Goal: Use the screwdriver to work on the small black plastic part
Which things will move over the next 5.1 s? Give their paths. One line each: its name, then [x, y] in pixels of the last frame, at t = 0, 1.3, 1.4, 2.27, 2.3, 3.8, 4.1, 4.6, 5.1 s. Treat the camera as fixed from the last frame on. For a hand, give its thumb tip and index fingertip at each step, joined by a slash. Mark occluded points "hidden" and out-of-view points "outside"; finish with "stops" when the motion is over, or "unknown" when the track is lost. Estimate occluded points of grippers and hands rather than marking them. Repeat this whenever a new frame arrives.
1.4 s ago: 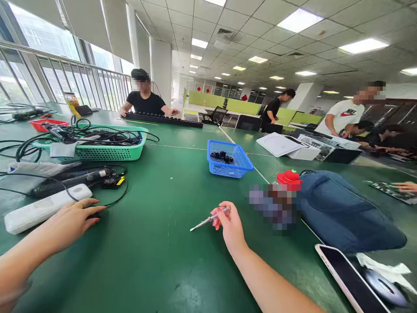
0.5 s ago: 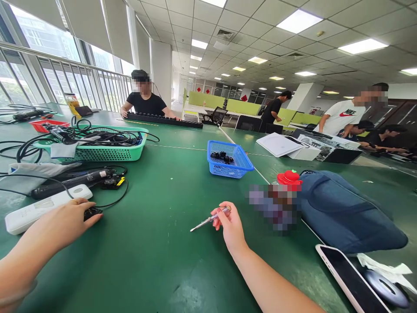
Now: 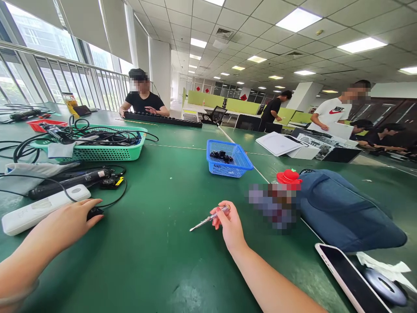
slim screwdriver with clear handle: [209, 219] [209, 219] [210, 218] [209, 218] [210, 219] [210, 218] [204, 239] [209, 242] [200, 248]
black plastic housing: [94, 212] [96, 212] [97, 211] [94, 213] [94, 213] [105, 210] [160, 224] [189, 225] [189, 224]
black square plastic frame: hidden hidden hidden hidden hidden [95, 212] [151, 225] hidden hidden
left hand: [101, 211]/[98, 200] [104, 210]/[99, 196] [105, 209]/[98, 196] [101, 212]/[95, 203] [101, 211]/[94, 202] [104, 212]/[99, 208] [158, 229]/[155, 222] [189, 228]/[189, 222] [186, 228]/[189, 220]
right hand: [216, 206]/[220, 206] [217, 207]/[220, 207] [217, 207]/[220, 207] [217, 207]/[220, 207] [217, 207]/[220, 206] [218, 208]/[220, 206] [200, 244]/[197, 238] [209, 252]/[210, 261] [194, 259]/[199, 268]

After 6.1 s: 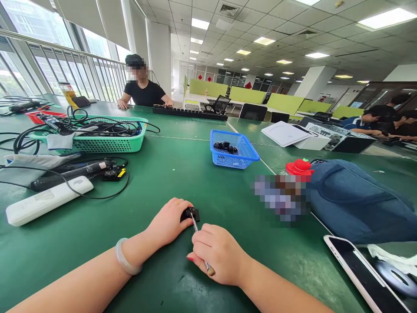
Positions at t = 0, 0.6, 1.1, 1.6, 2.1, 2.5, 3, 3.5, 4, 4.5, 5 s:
slim screwdriver with clear handle: [201, 243] [204, 244] [201, 243] [202, 234] [199, 245] [199, 243] [216, 219] [216, 216] [223, 216] [214, 221] [212, 219]
black plastic housing: [192, 215] [192, 213] [193, 213] [190, 214] [192, 215] [192, 215] [192, 214] [193, 219] [196, 224] stops
tiny black insert with metal contacts: hidden hidden hidden hidden hidden hidden [196, 205] [193, 192] stops
left hand: [189, 218]/[193, 212] [190, 218]/[192, 212] [190, 218]/[192, 211] [190, 218]/[191, 211] [188, 217]/[192, 212] [189, 218]/[193, 210] [191, 219]/[194, 198] [193, 225]/[198, 208] [196, 230]/[201, 217] [198, 232]/[203, 219] [197, 231]/[204, 214]
right hand: [189, 254]/[198, 259] [195, 254]/[204, 263] [189, 253]/[199, 261] [191, 247]/[202, 258] [187, 256]/[198, 263] [187, 255]/[199, 262] [209, 219]/[210, 226] [216, 217]/[215, 214] [230, 214]/[232, 206] [215, 222]/[209, 212] [215, 222]/[212, 208]

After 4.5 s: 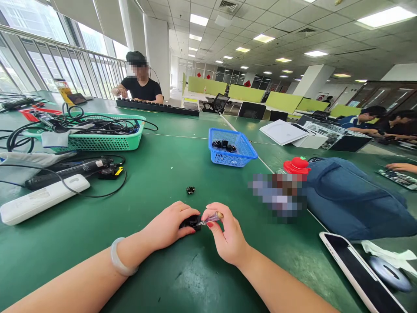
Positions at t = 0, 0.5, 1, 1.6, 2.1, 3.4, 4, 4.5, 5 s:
slim screwdriver with clear handle: [210, 218] [209, 217] [224, 214] [216, 207] [218, 204] [212, 203] [202, 203] [201, 204] [199, 206]
black plastic housing: [194, 223] [194, 222] [192, 219] [186, 214] [183, 209] [85, 206] [86, 211] [84, 209] hidden
left hand: [195, 229]/[201, 217] [194, 228]/[201, 212] [181, 206]/[187, 198] [190, 217]/[193, 202] [190, 212]/[192, 192] [86, 206]/[93, 197] [95, 209]/[100, 202] [93, 207]/[98, 201] [96, 200]/[102, 190]
right hand: [212, 219]/[206, 210] [212, 219]/[209, 205] [229, 214]/[232, 201] [224, 212]/[228, 208] [223, 208]/[226, 202] [212, 207]/[205, 210] [202, 213]/[197, 210] [203, 213]/[197, 212] [199, 213]/[193, 214]

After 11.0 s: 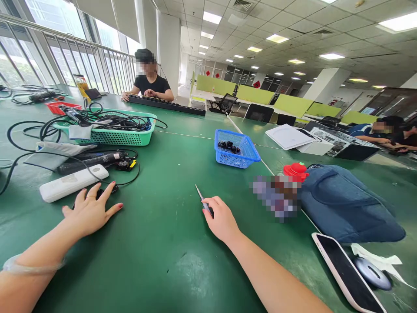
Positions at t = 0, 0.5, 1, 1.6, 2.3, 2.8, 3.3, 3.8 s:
tiny black insert with metal contacts: [115, 189] [113, 190] [113, 186] [94, 186] [99, 185] [101, 184] [92, 186] [91, 184]
left hand: [119, 197]/[113, 181] [110, 189]/[110, 187] [109, 186]/[107, 185] [86, 183]/[86, 186] [92, 181]/[90, 184] [94, 184]/[96, 182] [85, 185]/[95, 182] [90, 187]/[97, 176]

